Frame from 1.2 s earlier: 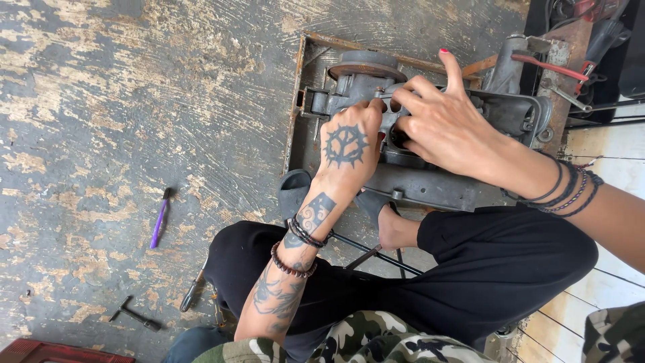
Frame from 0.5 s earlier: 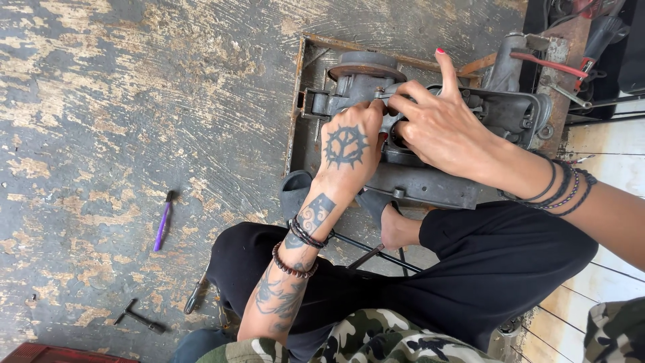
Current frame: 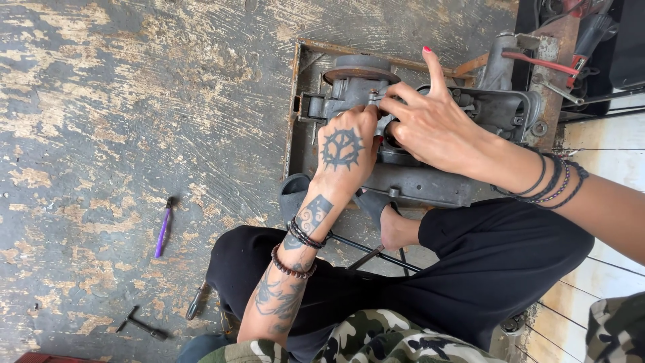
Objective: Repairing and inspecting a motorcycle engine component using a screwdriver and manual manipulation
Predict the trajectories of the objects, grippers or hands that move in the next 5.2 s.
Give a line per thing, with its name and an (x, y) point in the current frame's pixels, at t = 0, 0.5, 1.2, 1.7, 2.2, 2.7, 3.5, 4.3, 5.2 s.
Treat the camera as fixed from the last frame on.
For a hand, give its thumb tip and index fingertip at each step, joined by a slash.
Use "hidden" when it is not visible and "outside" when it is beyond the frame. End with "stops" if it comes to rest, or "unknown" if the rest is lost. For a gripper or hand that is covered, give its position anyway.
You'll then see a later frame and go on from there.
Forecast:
left hand: (373, 138)/(370, 123) (372, 143)/(372, 137) (380, 144)/(372, 137) (386, 146)/(373, 133) (386, 145)/(374, 137) (381, 142)/(374, 135) (390, 142)/(377, 132) stops

